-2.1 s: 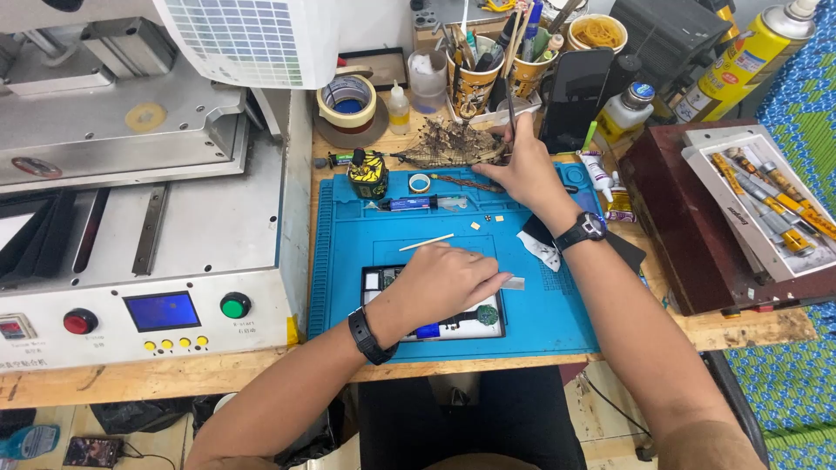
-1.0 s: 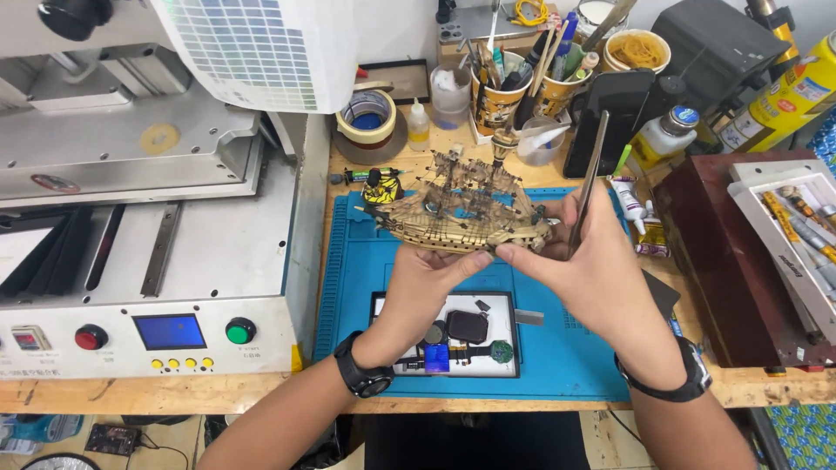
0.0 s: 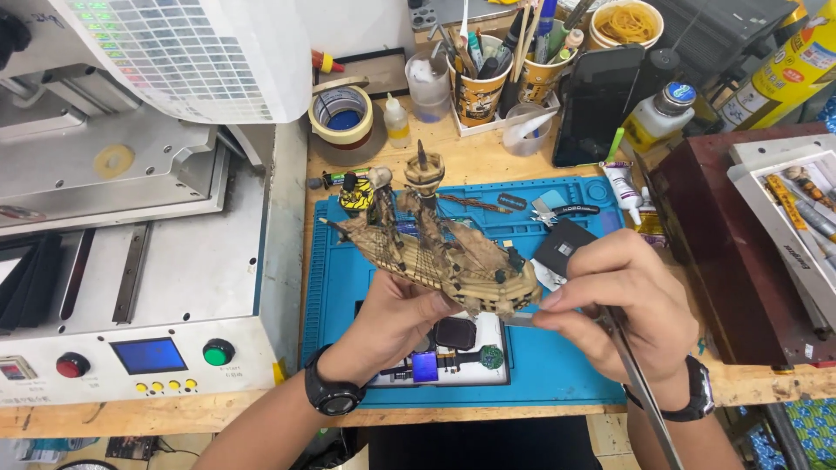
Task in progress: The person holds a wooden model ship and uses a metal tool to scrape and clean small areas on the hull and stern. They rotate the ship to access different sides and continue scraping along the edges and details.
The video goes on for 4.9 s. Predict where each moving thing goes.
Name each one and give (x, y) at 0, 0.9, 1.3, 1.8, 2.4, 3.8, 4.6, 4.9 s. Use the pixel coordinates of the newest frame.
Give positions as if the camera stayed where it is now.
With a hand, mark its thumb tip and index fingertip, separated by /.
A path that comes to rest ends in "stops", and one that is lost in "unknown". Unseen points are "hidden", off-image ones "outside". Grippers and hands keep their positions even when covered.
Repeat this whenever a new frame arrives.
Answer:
wooden model ship: (441, 257) (413, 308) (413, 312) (415, 302) (424, 262) (417, 255) (416, 252) (418, 244)
metal tweezers: (640, 385) (626, 389) (619, 393) (617, 397) (625, 405) (562, 370) (536, 383) (511, 379)
tiny wooden ship window piece: hidden hidden hidden (536, 346) (542, 355) (496, 293) (494, 289) (493, 280)
left hand: (453, 303)/(452, 309) (446, 324)/(455, 264) (445, 322)/(450, 266) (431, 339)/(426, 266) (436, 310)/(393, 339) (446, 301)/(439, 284) (447, 300)/(442, 288) (448, 294)/(447, 302)
right hand: (531, 320)/(551, 295) (555, 327)/(555, 319) (555, 333)/(552, 321) (553, 342)/(546, 337) (559, 354)/(550, 343) (503, 299)/(511, 288) (503, 293)/(507, 283) (502, 285)/(504, 277)

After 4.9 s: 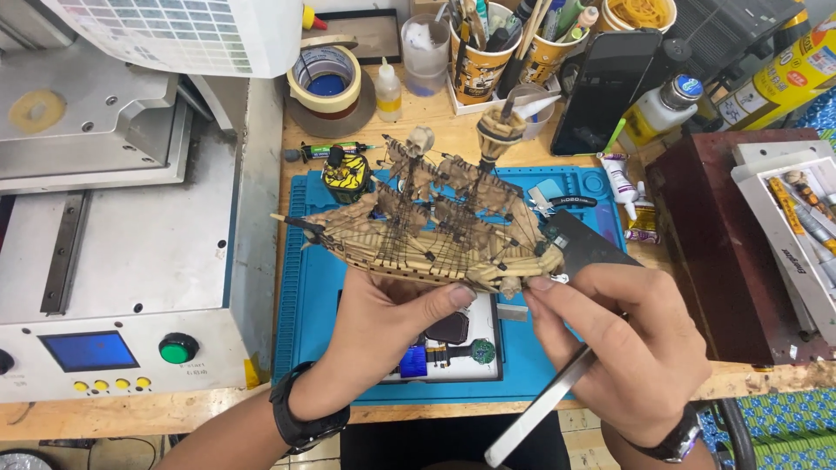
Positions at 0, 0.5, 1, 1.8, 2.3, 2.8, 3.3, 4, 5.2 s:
wooden model ship: (431, 235) (429, 232) (432, 230) (433, 226) (432, 221) (433, 224) (438, 213) (420, 182) (436, 263)
metal tweezers: (549, 398) (534, 389) (524, 386) (514, 375) (513, 375) (533, 390) (820, 291) (786, 237) (626, 368)
left hand: (465, 295)/(461, 303) (465, 290)/(458, 306) (465, 288)/(457, 297) (466, 283)/(464, 293) (462, 276)/(467, 274) (462, 280)/(467, 279) (464, 264)/(424, 307) (436, 236)/(417, 196) (472, 296)/(377, 200)
right hand: (534, 289)/(541, 281) (527, 287)/(542, 275) (529, 280)/(540, 275) (529, 275)/(528, 271) (527, 279)/(528, 269) (531, 278)/(534, 266) (806, 213)/(742, 218) (704, 182)/(670, 191) (542, 303)/(611, 293)

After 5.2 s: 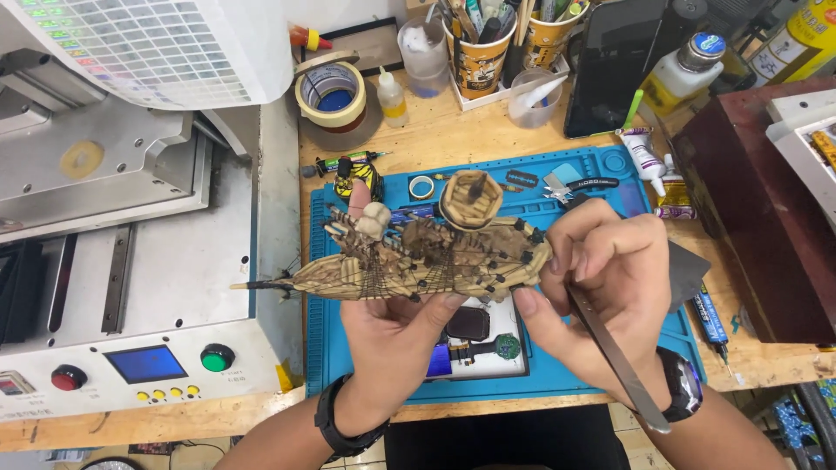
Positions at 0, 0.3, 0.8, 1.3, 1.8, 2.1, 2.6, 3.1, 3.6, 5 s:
wooden model ship: (421, 258) (421, 259) (422, 255) (420, 198) (413, 202) (395, 189) (402, 184) (380, 182) (380, 180) (409, 226)
metal tweezers: (611, 350) (610, 349) (608, 339) (684, 242) (648, 258) (762, 195) (717, 188) (655, 171) (622, 176) (642, 304)
left hand: (458, 288)/(359, 203) (457, 289)/(362, 201) (457, 286)/(366, 205) (440, 244)/(400, 266) (440, 248)/(419, 208) (430, 238)/(394, 201) (429, 230)/(382, 176) (415, 222)/(357, 172) (416, 221)/(362, 174) (447, 270)/(424, 240)
right hand: (523, 289)/(591, 272) (523, 287)/(589, 270) (522, 282)/(588, 263) (571, 210)/(584, 204) (544, 230)/(567, 208) (664, 160)/(675, 159) (624, 170)/(627, 156) (580, 185)/(576, 168) (552, 198)/(548, 184) (528, 290)/(585, 299)

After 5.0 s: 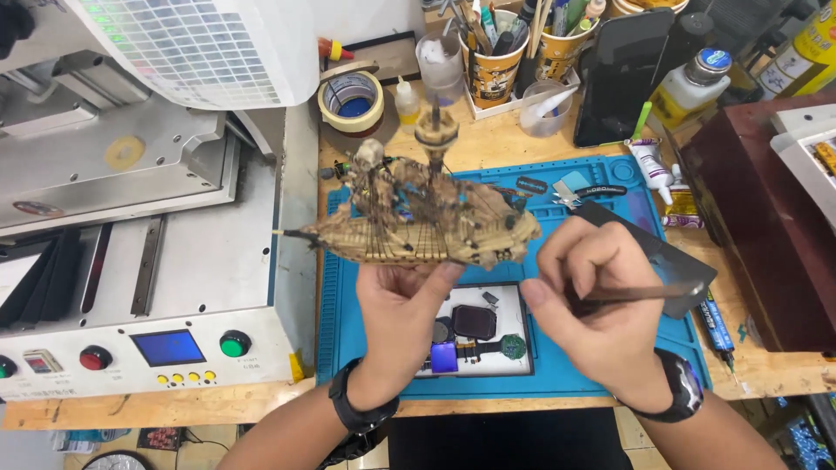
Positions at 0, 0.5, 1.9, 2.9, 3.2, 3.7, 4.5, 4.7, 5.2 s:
wooden model ship: (421, 223) (429, 282) (431, 228) (423, 193) (400, 260) (378, 277) (412, 194) stops
metal tweezers: (634, 294) (649, 353) (689, 292) (614, 245) (615, 294) (635, 291) (585, 237) (581, 234) (575, 231)
left hand: (455, 265)/(434, 237) (431, 287)/(371, 209) (464, 265)/(444, 232) (421, 239)/(425, 186) (449, 346)/(463, 195) (413, 324)/(440, 177) (442, 241)/(367, 181) (441, 240)/(370, 179) (444, 241)/(385, 190)
right hand: (529, 280)/(581, 289) (527, 310)/(595, 327) (596, 255)/(599, 270) (546, 220)/(534, 222) (519, 290)/(543, 269) (547, 269)/(549, 260) (516, 245)/(510, 183) stops

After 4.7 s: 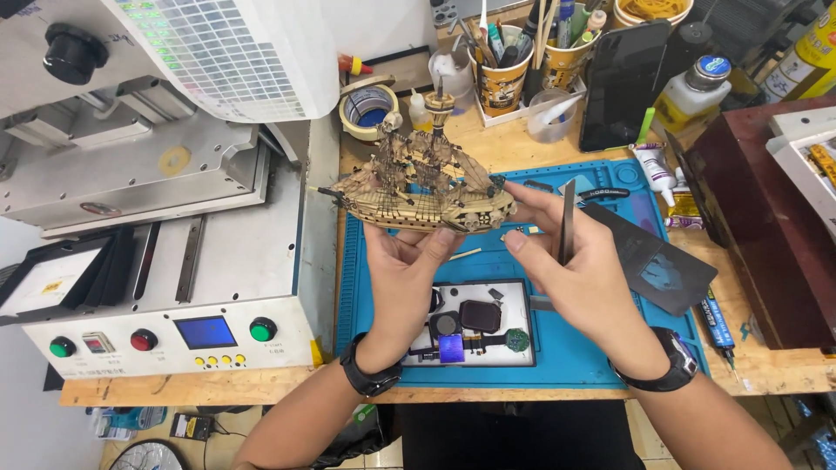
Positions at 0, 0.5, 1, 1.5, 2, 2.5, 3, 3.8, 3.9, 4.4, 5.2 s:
wooden model ship: (422, 193) (424, 194) (427, 192) (410, 185) (412, 186) (410, 201) (463, 155) (427, 197) (428, 193) (431, 196) (438, 219)
metal tweezers: (567, 225) (563, 222) (573, 200) (568, 271) (583, 355) (583, 355) (583, 355) (583, 355) (583, 355) (573, 346) (595, 295)
left hand: (446, 231)/(386, 179) (449, 233)/(399, 189) (453, 225)/(388, 179) (433, 215)/(374, 182) (434, 225)/(381, 189) (438, 231)/(384, 186) (458, 252)/(452, 212) (451, 231)/(454, 203) (449, 231)/(455, 211) (449, 232)/(461, 216) (455, 257)/(454, 282)
right hand: (512, 236)/(508, 184) (510, 233)/(509, 185) (534, 204)/(523, 173) (578, 284)/(585, 274) (526, 319)/(539, 274) (437, 258)/(455, 188) (498, 191)/(524, 135) (498, 228)/(508, 167) (552, 236)/(559, 197) (564, 359)/(567, 333) (601, 318)/(601, 315)

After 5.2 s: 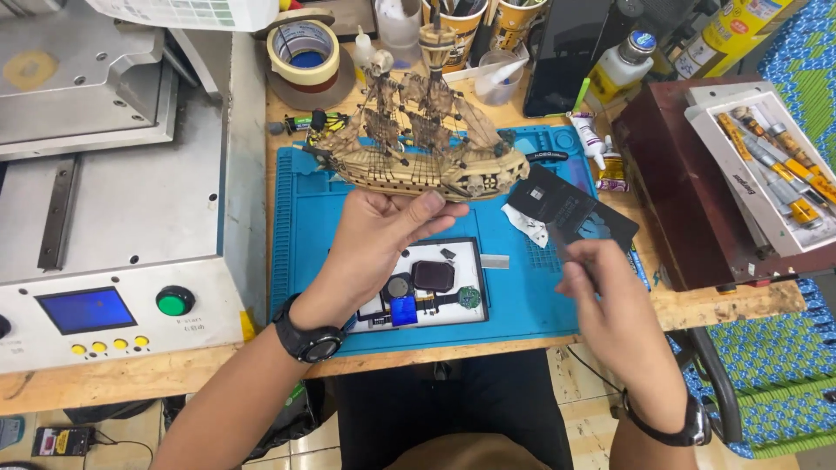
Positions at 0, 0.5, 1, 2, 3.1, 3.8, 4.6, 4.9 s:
wooden model ship: (421, 157) (428, 176) (436, 211) (427, 179) (433, 169) (443, 179) (436, 169) (439, 166)
metal tweezers: (562, 247) (616, 263) (575, 277) (596, 233) (639, 263) (624, 259) (649, 262) (652, 263)
tiny wooden ship window piece: hidden hidden (525, 226) hidden (551, 242) (550, 226) (567, 238) (572, 239)
left hand: (438, 201)/(436, 229) (453, 224)/(452, 227) (446, 239)/(439, 209) (459, 222)/(455, 203) (461, 214)/(466, 212) (470, 223)/(476, 225) (459, 213)/(466, 218) (459, 212)/(466, 213)
right hand: (571, 267)/(568, 265) (565, 239)/(577, 237) (529, 228)/(545, 221) (541, 214)/(550, 216) (549, 251)/(559, 238) (550, 230)/(560, 221) (569, 242)/(572, 234) (577, 245)/(576, 238)

